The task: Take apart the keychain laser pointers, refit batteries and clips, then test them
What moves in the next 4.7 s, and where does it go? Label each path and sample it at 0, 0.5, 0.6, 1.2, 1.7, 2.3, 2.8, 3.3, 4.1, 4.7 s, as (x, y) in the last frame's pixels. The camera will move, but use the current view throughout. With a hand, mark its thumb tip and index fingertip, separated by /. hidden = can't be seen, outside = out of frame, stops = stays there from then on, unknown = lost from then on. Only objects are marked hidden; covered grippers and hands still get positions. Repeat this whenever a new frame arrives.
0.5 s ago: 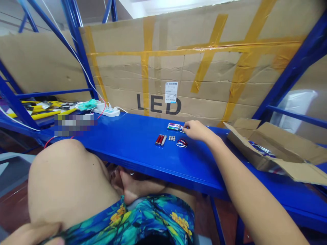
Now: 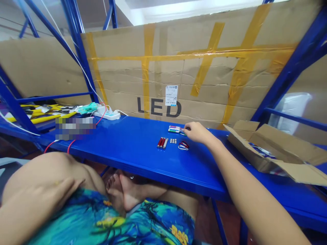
green carabiner clip: (183, 134) (183, 134) (183, 134) (183, 130) (182, 129) (181, 127) (182, 128) stops
right hand: (184, 130)/(184, 133) (188, 130)/(185, 132) (186, 131)/(184, 133) (183, 135)/(182, 136) (180, 132)/(179, 130) (178, 128)/(180, 125) (177, 129)/(179, 133) (179, 130)/(177, 133) (182, 130)/(180, 133) (179, 131)/(176, 132)

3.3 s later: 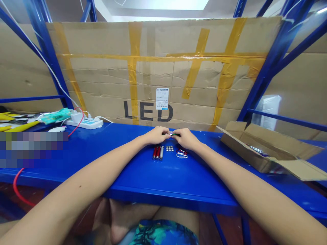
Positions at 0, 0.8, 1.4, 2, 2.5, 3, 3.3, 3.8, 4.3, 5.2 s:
green laser pointer body: hidden (165, 135) (164, 135) (165, 135) (165, 136) (167, 138) (167, 138) (157, 142) (145, 147) (151, 152)
green carabiner clip: (177, 135) (178, 134) (177, 136) (177, 135) (178, 136) (178, 136) (179, 136) (183, 133) (182, 135) (182, 137)
left hand: (170, 136)/(168, 138) (163, 137)/(165, 137) (165, 139)/(165, 141) (168, 139)/(167, 139) (169, 142)/(169, 141) (169, 144)/(169, 143) (169, 144)/(169, 143) (161, 133)/(158, 133) (150, 145)/(149, 143) (154, 149)/(154, 144)
right hand: (174, 136)/(172, 139) (178, 135)/(176, 138) (174, 136)/(171, 138) (174, 136)/(171, 139) (174, 137)/(172, 141) (174, 139)/(172, 142) (174, 139)/(172, 142) (179, 135)/(178, 139) (179, 137)/(179, 141) (178, 139)/(177, 143)

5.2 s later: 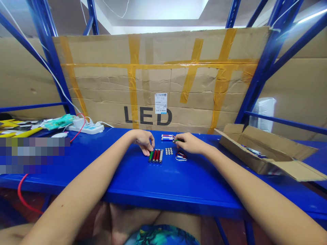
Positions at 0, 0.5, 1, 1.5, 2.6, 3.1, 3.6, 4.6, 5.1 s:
green carabiner clip: (180, 140) (178, 136) (175, 134) (175, 134) (175, 135) (178, 130) (182, 142) (192, 135) (183, 141)
left hand: (154, 153)/(153, 148) (175, 138)/(177, 136) (174, 133)/(173, 135) (173, 134)/(173, 134) (174, 137)/(173, 138) (167, 135)/(168, 134) (150, 146)/(150, 146) (150, 148)/(152, 150) (151, 145)/(152, 146)
right hand: (177, 142)/(176, 146) (172, 138)/(175, 142) (173, 137)/(167, 134) (174, 137)/(169, 135) (175, 137)/(172, 135) (178, 133)/(176, 130) (183, 145)/(181, 146) (193, 140)/(188, 138) (184, 146)/(180, 144)

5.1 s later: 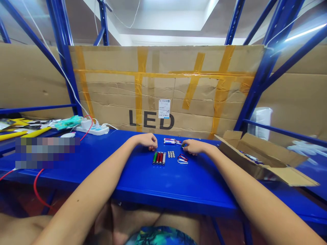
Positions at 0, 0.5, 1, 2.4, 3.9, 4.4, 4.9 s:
green carabiner clip: (184, 145) (184, 151) (186, 156) stops
left hand: (155, 147)/(155, 149) (159, 141)/(160, 143) (172, 142)/(171, 143) (175, 141)/(177, 140) (175, 140)/(174, 143) (168, 145)/(168, 146) (166, 148)/(169, 147)
right hand: (185, 150)/(182, 148) (186, 150)/(180, 149) (188, 153)/(185, 154) (178, 141)/(180, 143) (178, 140)/(175, 142) (180, 144)/(176, 145) (179, 145)/(177, 147)

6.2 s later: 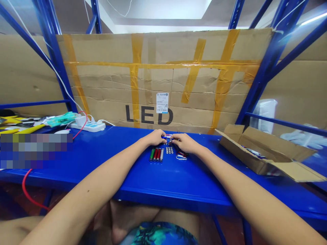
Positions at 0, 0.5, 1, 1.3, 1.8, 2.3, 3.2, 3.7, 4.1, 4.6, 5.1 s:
blue laser pointer body: (165, 138) (166, 140) (166, 141) (165, 137) (157, 145) (146, 155) (143, 154) (144, 155) (141, 154) (140, 154) (148, 154)
left hand: (167, 143)/(165, 142) (168, 144)/(164, 143) (169, 145)/(164, 145) (169, 140)/(165, 141) (149, 144)/(146, 144) (149, 151)/(148, 149) (148, 152)/(146, 150) (148, 151)/(147, 150) (147, 152)/(146, 147) (147, 153)/(146, 148) (150, 150)/(151, 147)
right hand: (172, 141)/(169, 143) (172, 141)/(168, 143) (173, 141)/(170, 144) (176, 139)/(172, 142) (179, 138)/(177, 142) (178, 140)/(177, 145) stops

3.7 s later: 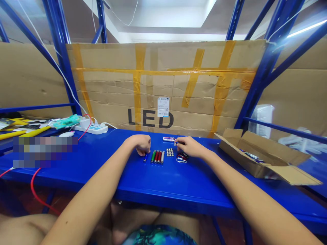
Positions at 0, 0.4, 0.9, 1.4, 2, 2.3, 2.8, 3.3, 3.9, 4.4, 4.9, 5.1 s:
blue carabiner clip: (179, 143) (180, 143) (180, 143) (180, 143) (178, 141) (177, 140) (174, 136) (175, 134) (176, 138) stops
left hand: (149, 153)/(149, 152) (149, 154)/(148, 150) (149, 155)/(147, 151) (151, 153)/(152, 150) (162, 140)/(164, 138) (174, 141)/(176, 140) (172, 135)/(173, 137) (172, 133)/(174, 134) (173, 138)/(176, 139) (172, 138)/(176, 139) stops
right hand: (178, 145)/(177, 148) (178, 145)/(177, 149) (179, 145)/(178, 149) (178, 145)/(178, 150) (175, 142)/(176, 147) (172, 141)/(175, 145) (173, 138)/(176, 136) (174, 135)/(176, 136) (176, 140)/(177, 143) stops

